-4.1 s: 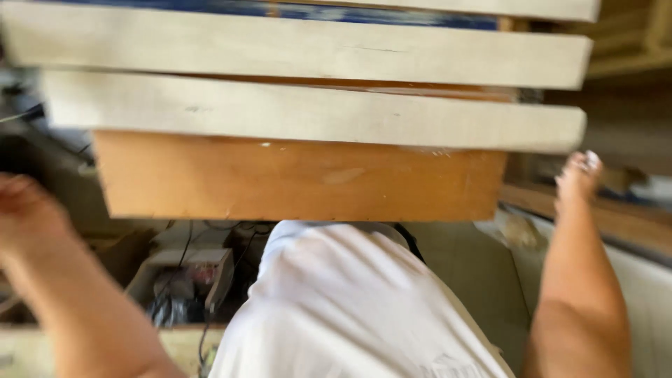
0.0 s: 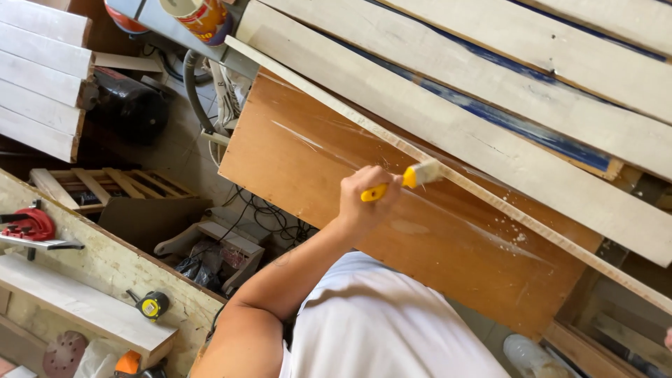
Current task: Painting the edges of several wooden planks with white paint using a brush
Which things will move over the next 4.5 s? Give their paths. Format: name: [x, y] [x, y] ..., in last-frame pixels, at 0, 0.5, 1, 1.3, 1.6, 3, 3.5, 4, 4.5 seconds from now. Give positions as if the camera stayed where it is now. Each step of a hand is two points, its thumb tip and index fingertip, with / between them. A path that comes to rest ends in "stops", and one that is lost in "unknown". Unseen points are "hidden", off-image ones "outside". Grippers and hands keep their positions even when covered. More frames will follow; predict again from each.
yellow-handled paintbrush: [406, 180] [382, 164] [348, 145] [479, 230] [390, 168] [584, 296] [610, 301] [541, 257] [550, 254]
long white wooden plank: hidden hidden [439, 167] [443, 171] [445, 177] [435, 168] [474, 194] [503, 209] [511, 210]
left hand: [397, 183]/[392, 190] [385, 172]/[383, 183] [349, 143]/[343, 159] [467, 228]/[454, 238] [400, 166]/[394, 174] [580, 310]/[560, 308] [586, 322]/[616, 319] [520, 270]/[550, 275] [538, 256]/[546, 261]

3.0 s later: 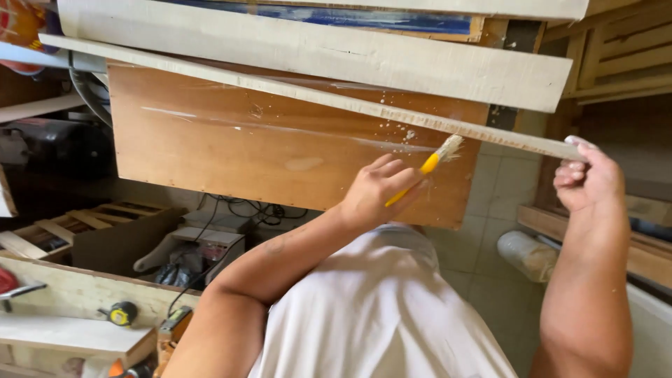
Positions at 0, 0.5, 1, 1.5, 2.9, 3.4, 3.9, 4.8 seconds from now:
yellow-handled paintbrush: [428, 167] [468, 163] [391, 145] [384, 138] [517, 160] [530, 148] [612, 156] [567, 149]
long white wooden plank: [320, 99] [345, 109] [368, 113] [374, 111] [371, 109] [370, 108] [372, 108] [364, 106]
left hand: [426, 182]/[413, 187] [455, 192]/[476, 179] [381, 165]/[403, 159] [372, 144]/[378, 146] [504, 172]/[511, 167] [522, 153]/[531, 153] [609, 158]/[609, 165] [560, 151]/[564, 157]
right hand: [579, 147]/[573, 139] [565, 146]/[566, 144] [560, 141]/[558, 143] [560, 138]/[562, 143] [563, 137]/[563, 141] [560, 138]/[560, 142] [570, 132]/[556, 140] [588, 128]/[556, 138]

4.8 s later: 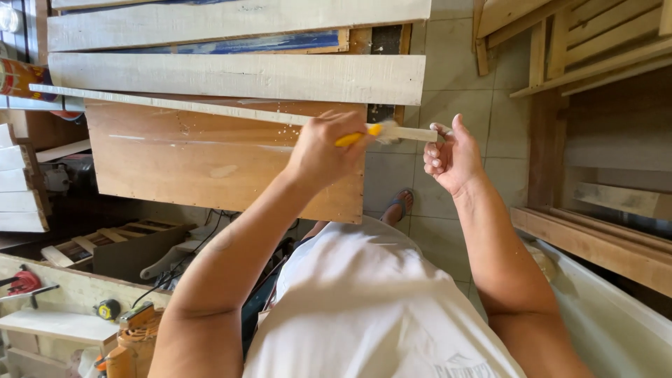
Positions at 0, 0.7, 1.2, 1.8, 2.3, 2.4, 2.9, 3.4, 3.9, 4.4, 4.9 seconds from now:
yellow-handled paintbrush: [369, 133] [282, 127] [268, 142] [221, 136] [151, 125] [125, 127] [94, 115] [92, 119] [9, 110] [12, 150] [122, 151]
long white wooden plank: [239, 112] [239, 113] [233, 114] [233, 112] [230, 106] [231, 106] [251, 99] [288, 98] [295, 101] [279, 120] [247, 127]
left hand: [366, 135]/[364, 141] [279, 131]/[282, 139] [271, 157]/[278, 152] [228, 148]/[233, 148] [152, 129]/[149, 129] [127, 129]/[127, 134] [89, 112]/[89, 117] [89, 118]/[88, 123] [8, 111]/[7, 113] [0, 152]/[4, 158] [107, 148]/[100, 150]
right hand: [461, 115]/[434, 127] [450, 119]/[434, 128] [441, 126]/[435, 126] [442, 127]/[438, 126] [449, 128]/[446, 129] [449, 127]/[444, 128] [459, 128]/[451, 125] [478, 125]/[477, 124] [477, 132]/[475, 128] [471, 149]/[462, 147] [451, 145]/[448, 134]

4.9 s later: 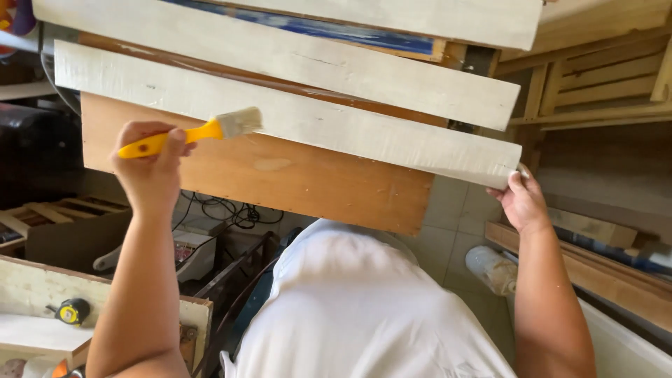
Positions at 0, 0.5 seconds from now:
yellow-handled paintbrush: [200, 132] [429, 129]
left hand: [182, 127]/[172, 128] [429, 119]/[419, 113]

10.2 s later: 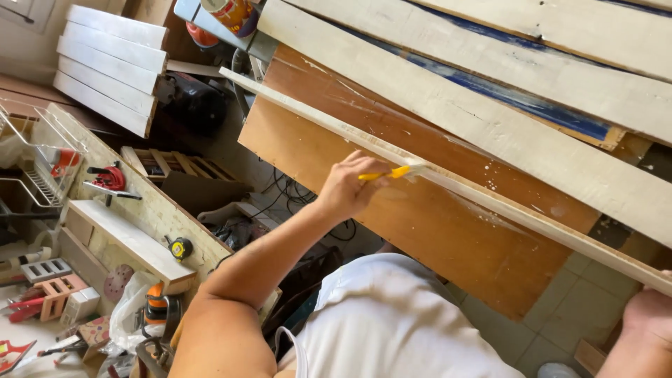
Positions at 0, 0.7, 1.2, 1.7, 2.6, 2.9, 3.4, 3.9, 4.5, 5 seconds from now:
yellow-handled paintbrush: [395, 173] [349, 137] [382, 147] [448, 179] [364, 139] [503, 204] [484, 189] [471, 178] [489, 183] [574, 232]
long white wooden plank: [430, 174] [445, 176] [448, 178] [450, 180] [452, 181] [447, 178] [448, 179] [455, 184] [463, 190] [463, 193]
left hand: [389, 179]/[390, 173] [336, 129]/[338, 127] [376, 142]/[382, 138] [445, 177]/[447, 170] [368, 139]/[373, 136] [505, 203]/[504, 197] [499, 198]/[496, 194] [487, 185]/[482, 180] [496, 189]/[495, 184] [569, 232]/[578, 227]
right hand: outside outside outside outside outside outside outside outside outside outside/[666, 286]

